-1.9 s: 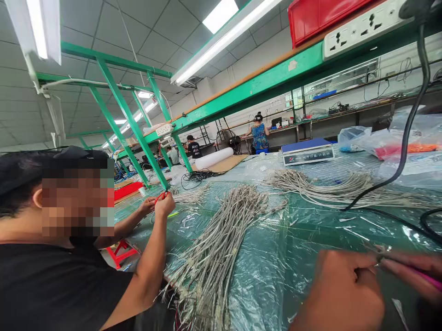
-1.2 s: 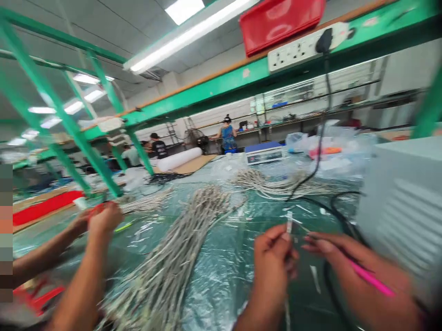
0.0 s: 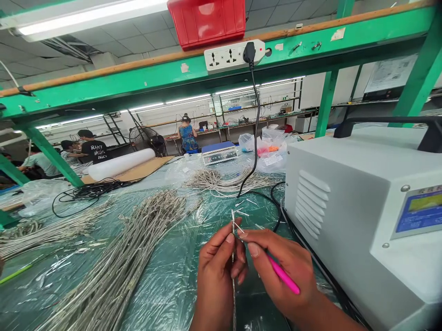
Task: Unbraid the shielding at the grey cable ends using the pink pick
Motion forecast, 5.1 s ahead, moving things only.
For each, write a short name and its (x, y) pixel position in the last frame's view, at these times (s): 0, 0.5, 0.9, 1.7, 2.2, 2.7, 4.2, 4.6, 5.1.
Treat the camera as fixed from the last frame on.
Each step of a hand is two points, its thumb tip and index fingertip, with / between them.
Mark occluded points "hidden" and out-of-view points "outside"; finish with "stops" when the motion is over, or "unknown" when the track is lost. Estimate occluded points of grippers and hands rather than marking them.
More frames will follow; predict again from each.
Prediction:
pink pick: (271, 261) (273, 261) (271, 260) (283, 247) (278, 268) (273, 269) (278, 261) stops
grey braided cable: (233, 257) (233, 258) (233, 257) (233, 258) (234, 258) (237, 240) (229, 230) (232, 235) (233, 235)
left hand: (235, 233)/(240, 222) (236, 233)/(240, 221) (236, 234)/(240, 222) (234, 233)/(242, 222) (237, 234)/(242, 224) (239, 235)/(237, 222) (233, 234)/(234, 233) stops
right hand: (255, 246)/(241, 241) (256, 246)/(243, 240) (255, 245)/(242, 240) (265, 235)/(254, 229) (260, 253)/(247, 253) (255, 247)/(242, 246) (258, 244)/(246, 245) stops

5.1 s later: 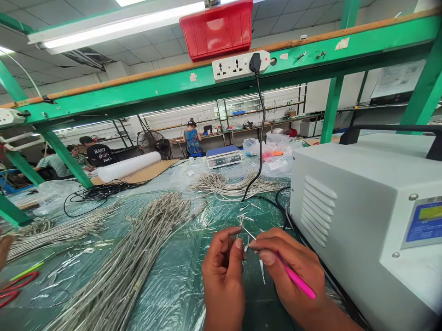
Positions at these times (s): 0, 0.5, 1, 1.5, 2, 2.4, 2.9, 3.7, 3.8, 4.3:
pink pick: (284, 266) (283, 265) (299, 236) (281, 271) (282, 274) (280, 271) (305, 244) (283, 278) (282, 276) (279, 267)
left hand: (243, 239)/(238, 234) (243, 239)/(240, 235) (239, 239)/(235, 235) (236, 238)/(227, 239) (240, 238)/(230, 239) (243, 241)/(236, 236) (241, 239)/(238, 241) (240, 242)/(236, 236) stops
right hand: (264, 251)/(252, 251) (261, 250)/(250, 250) (279, 225)/(269, 227) (263, 260)/(250, 259) (262, 260)/(250, 257) (261, 255)/(248, 254) (283, 230)/(272, 224) (262, 269)/(252, 263) (261, 265)/(251, 260) (259, 255)/(247, 253)

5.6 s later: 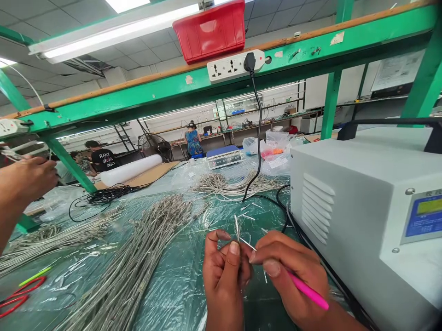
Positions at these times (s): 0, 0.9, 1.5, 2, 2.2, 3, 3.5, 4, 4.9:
pink pick: (289, 275) (283, 278) (282, 275) (281, 274) (281, 273) (285, 260) (294, 247) (293, 254) (289, 279)
grey braided cable: (238, 243) (238, 239) (238, 241) (239, 241) (240, 240) (249, 248) (254, 247) (251, 247) (244, 244)
left hand: (236, 242)/(229, 241) (239, 240)/(227, 243) (238, 239)/(228, 244) (239, 239)/(229, 244) (241, 240)/(229, 244) (250, 252)/(252, 253) (257, 248)/(248, 251) (249, 247)/(245, 239) (248, 244)/(236, 237)
right hand: (266, 260)/(254, 268) (262, 261)/(249, 267) (262, 260)/(248, 266) (259, 258)/(249, 267) (259, 257)/(249, 264) (264, 238)/(255, 249) (279, 225)/(269, 227) (273, 235)/(262, 239) (267, 265)/(256, 266)

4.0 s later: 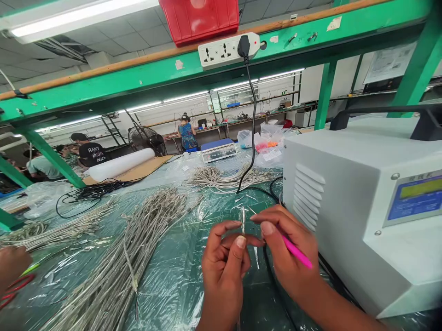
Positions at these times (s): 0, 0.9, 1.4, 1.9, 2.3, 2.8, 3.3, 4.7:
pink pick: (283, 240) (279, 264) (277, 250) (289, 264) (279, 264) (279, 262) (285, 230) (285, 243)
left hand: (241, 235)/(237, 228) (240, 232)/(229, 227) (233, 232)/(227, 233) (230, 234)/(226, 229) (234, 233)/(226, 230) (235, 233)/(227, 231) stops
right hand: (264, 223)/(254, 227) (258, 251)/(247, 253) (257, 232)/(250, 246) (264, 241)/(252, 247) (259, 246)/(251, 257) (257, 242)/(249, 257) (269, 214)/(260, 226) (267, 220)/(256, 231)

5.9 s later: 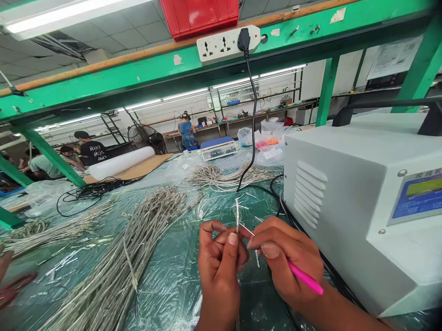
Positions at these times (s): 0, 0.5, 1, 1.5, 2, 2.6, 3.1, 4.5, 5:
pink pick: (287, 262) (290, 264) (284, 266) (286, 261) (289, 236) (283, 241) (279, 267) (276, 265) (273, 261)
grey braided cable: (238, 235) (236, 241) (236, 242) (238, 241) (249, 245) (225, 249) (228, 249) (230, 251) (236, 249)
left hand: (234, 234)/(225, 233) (230, 233)/(224, 231) (229, 232)/(224, 233) (233, 232)/(227, 234) (243, 238)/(238, 243) (215, 236)/(215, 234) (223, 234)/(228, 228) (227, 234)/(230, 228) (234, 237)/(233, 229)
right hand: (264, 243)/(253, 259) (265, 243)/(250, 251) (263, 250)/(245, 263) (263, 240)/(248, 251) (271, 211)/(260, 229) (262, 225)/(250, 232) (257, 250)/(243, 259) (252, 245)/(240, 258) (252, 242)/(243, 255)

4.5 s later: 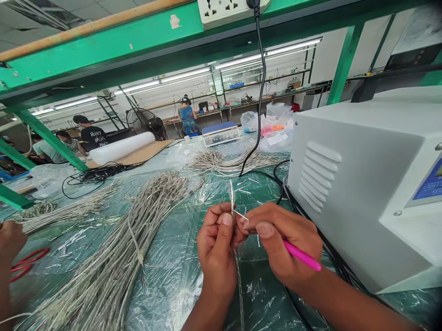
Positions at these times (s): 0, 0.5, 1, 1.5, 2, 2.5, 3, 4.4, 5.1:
pink pick: (282, 243) (279, 240) (311, 218) (300, 238) (305, 237) (288, 226) (303, 227) (267, 203) (270, 212)
grey braided cable: (233, 230) (238, 228) (242, 231) (240, 232) (241, 232) (238, 234) (235, 233) (240, 235) (235, 236)
left hand: (230, 214)/(233, 208) (237, 217)/(235, 209) (237, 217)/(233, 206) (236, 218)/(229, 211) (236, 220)/(241, 216) (232, 219)/(240, 212) (228, 215)/(230, 212) (232, 214)/(249, 212) (227, 214)/(229, 208)
right hand: (257, 224)/(244, 236) (256, 221)/(247, 233) (292, 193)/(272, 204) (272, 217)/(266, 240) (278, 215)/(268, 237) (264, 205)/(257, 230) (284, 202)/(264, 217) (251, 201)/(243, 197) (245, 203)/(251, 219)

